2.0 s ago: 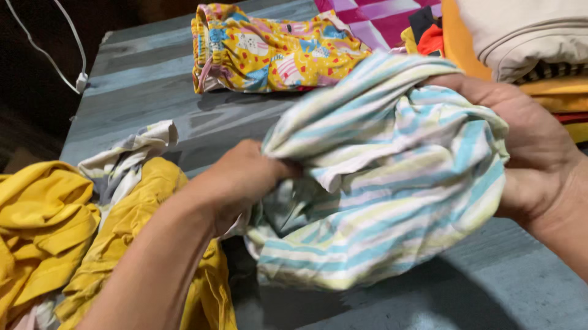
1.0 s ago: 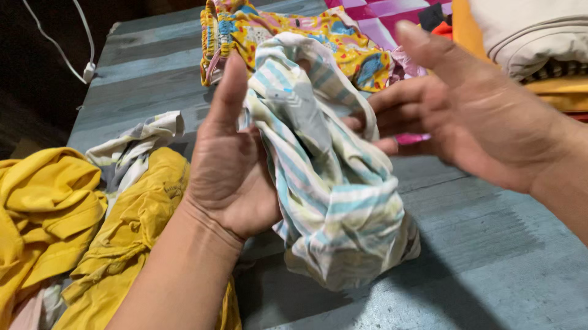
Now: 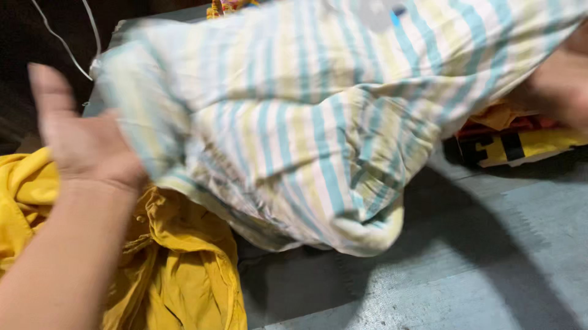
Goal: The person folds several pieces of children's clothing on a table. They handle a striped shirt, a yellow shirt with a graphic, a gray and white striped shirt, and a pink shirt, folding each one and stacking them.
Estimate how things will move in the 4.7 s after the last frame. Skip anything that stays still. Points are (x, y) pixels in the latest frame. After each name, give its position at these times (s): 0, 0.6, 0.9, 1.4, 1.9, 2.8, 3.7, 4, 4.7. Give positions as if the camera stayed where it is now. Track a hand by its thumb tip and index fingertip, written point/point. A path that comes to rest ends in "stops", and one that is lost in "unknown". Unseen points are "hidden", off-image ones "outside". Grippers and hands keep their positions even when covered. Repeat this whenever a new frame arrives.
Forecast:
striped shark tank top: (312, 119) (309, 114) (302, 137) (333, 202) (332, 199) (329, 170) (341, 157) (348, 158) (338, 171)
left hand: (33, 42)/(184, 52) (175, 67)/(198, 62) (220, 131)/(204, 142) (247, 143)/(242, 161) (237, 128)/(259, 135) (239, 148)/(201, 139) (179, 92)/(210, 100) (137, 105)/(120, 79) (202, 167)/(188, 162)
right hand: (464, 23)/(402, 51) (503, 5)/(417, 47) (412, 118)/(399, 132) (375, 153)/(378, 176) (393, 133)/(379, 145) (388, 172)/(377, 179) (539, 72)/(414, 99) (522, 79)/(454, 103) (444, 171)/(455, 167)

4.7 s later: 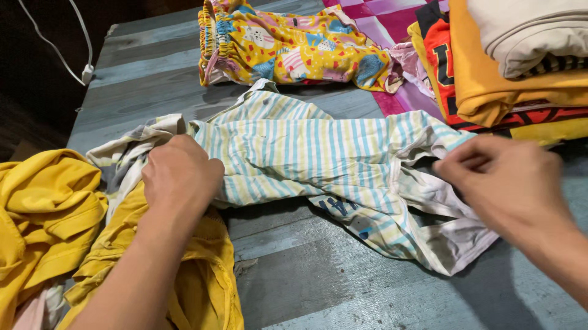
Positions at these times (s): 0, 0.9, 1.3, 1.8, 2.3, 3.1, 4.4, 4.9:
striped shark tank top: (340, 170) (344, 160) (380, 140) (365, 157) (329, 154) (332, 156) (334, 159) (350, 172)
left hand: (206, 165)/(191, 161) (160, 101)/(142, 83) (272, 156)/(268, 163) (212, 138)/(224, 129) (242, 89)/(235, 67) (246, 190)/(215, 202) (235, 152)/(232, 168) (253, 202)/(254, 233)
right hand: (446, 169)/(457, 165) (422, 156)/(436, 146) (455, 54)/(425, 64) (455, 74)/(400, 91) (468, 153)/(436, 155) (475, 138)/(441, 144) (478, 154)/(468, 159) (481, 159)/(466, 163)

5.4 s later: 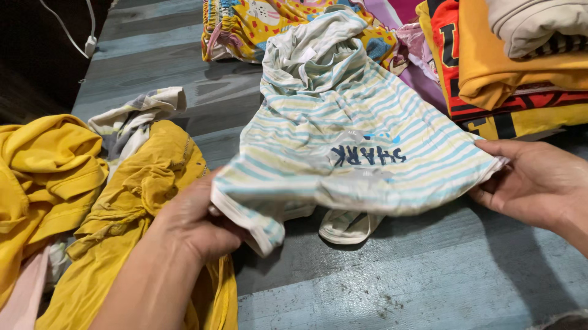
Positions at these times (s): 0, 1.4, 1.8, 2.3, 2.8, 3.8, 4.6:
striped shark tank top: (345, 142) (340, 160) (346, 170) (343, 165) (349, 181) (305, 55) outside
left hand: (242, 163)/(261, 162) (183, 175)/(198, 168) (208, 206)/(249, 199) (160, 178)/(177, 174) (212, 205)/(220, 233) outside outside
right hand: (485, 140)/(468, 148) (507, 133)/(483, 150) (509, 131)/(481, 142) (519, 126)/(488, 135) (480, 146)/(459, 166) outside outside

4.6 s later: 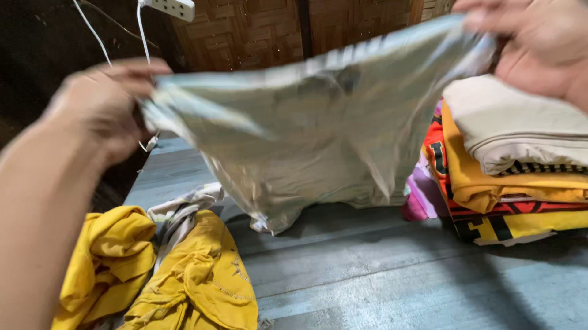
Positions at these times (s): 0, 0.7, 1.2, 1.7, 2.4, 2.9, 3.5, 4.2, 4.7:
striped shark tank top: (317, 128) (310, 148) (339, 217) (361, 266) (363, 236) (366, 189) (376, 183) (352, 255) (331, 260)
left hand: (149, 75)/(169, 64) (179, 129)/(178, 112) (173, 141)/(182, 138) (336, 119)/(347, 127) (353, 163)/(386, 116) (323, 72)/(328, 75) (322, 97)/(325, 97) (258, 249)/(258, 217) (270, 228)/(259, 204)
right hand: (471, 16)/(459, 15) (466, 83)/(462, 66) (458, 110)/(451, 105) (344, 142)/(342, 138) (397, 87)/(388, 70) (394, 156)/(396, 121) (270, 325)/(254, 255) outside/(317, 311) (379, 252)/(391, 232)

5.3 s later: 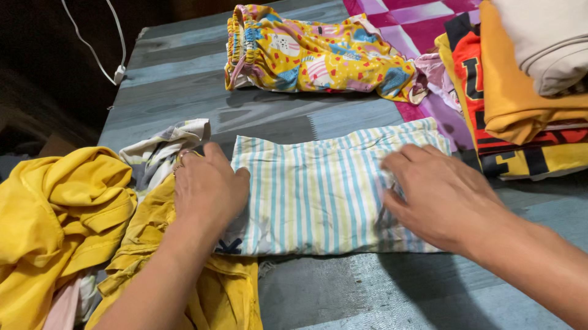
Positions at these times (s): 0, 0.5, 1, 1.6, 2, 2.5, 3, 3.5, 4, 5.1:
striped shark tank top: (326, 194) (342, 187) (361, 186) (433, 172) (420, 186) (372, 206) (366, 206) (366, 206) (361, 214) (362, 222)
left hand: (248, 166)/(215, 154) (245, 191)/(230, 185) (315, 134)/(297, 119) (349, 134)/(327, 120) (359, 158)/(329, 130) (303, 161)/(279, 140) (355, 177)/(337, 143) (360, 226)/(334, 176) (313, 217)/(289, 214) (326, 198)/(345, 201)
right hand: (386, 195)/(389, 168) (332, 212)/(338, 158) (415, 130)/(386, 151) (459, 153)/(437, 152) (460, 195)/(458, 180) (423, 192)/(434, 161) (355, 172)/(363, 140) (368, 266)/(366, 206) (409, 275)/(413, 249) (396, 189)/(385, 192)

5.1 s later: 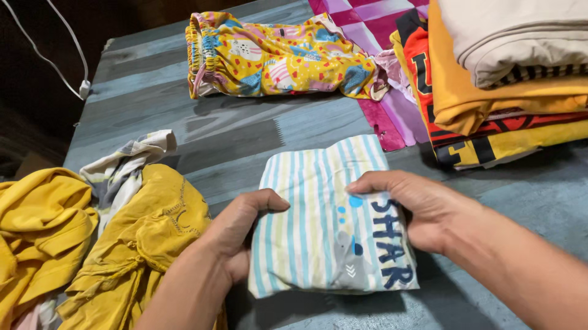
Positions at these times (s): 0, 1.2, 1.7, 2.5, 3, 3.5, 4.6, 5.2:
striped shark tank top: (333, 220) outside outside stops
mustard yellow shirt: (147, 243) (147, 243) (147, 243) (157, 253) (237, 199) (301, 188) (303, 193) (308, 195)
left hand: (283, 202)/(307, 202) outside outside (194, 214)/(140, 192) (232, 118)/(222, 107) (256, 216)/(251, 218) (233, 94)/(241, 97) (239, 178)/(203, 162)
right hand: (350, 188)/(343, 191) outside outside (297, 182)/(281, 156) (292, 128)/(286, 117) (332, 207)/(350, 198) (335, 165)/(352, 150) (400, 103)/(375, 101)

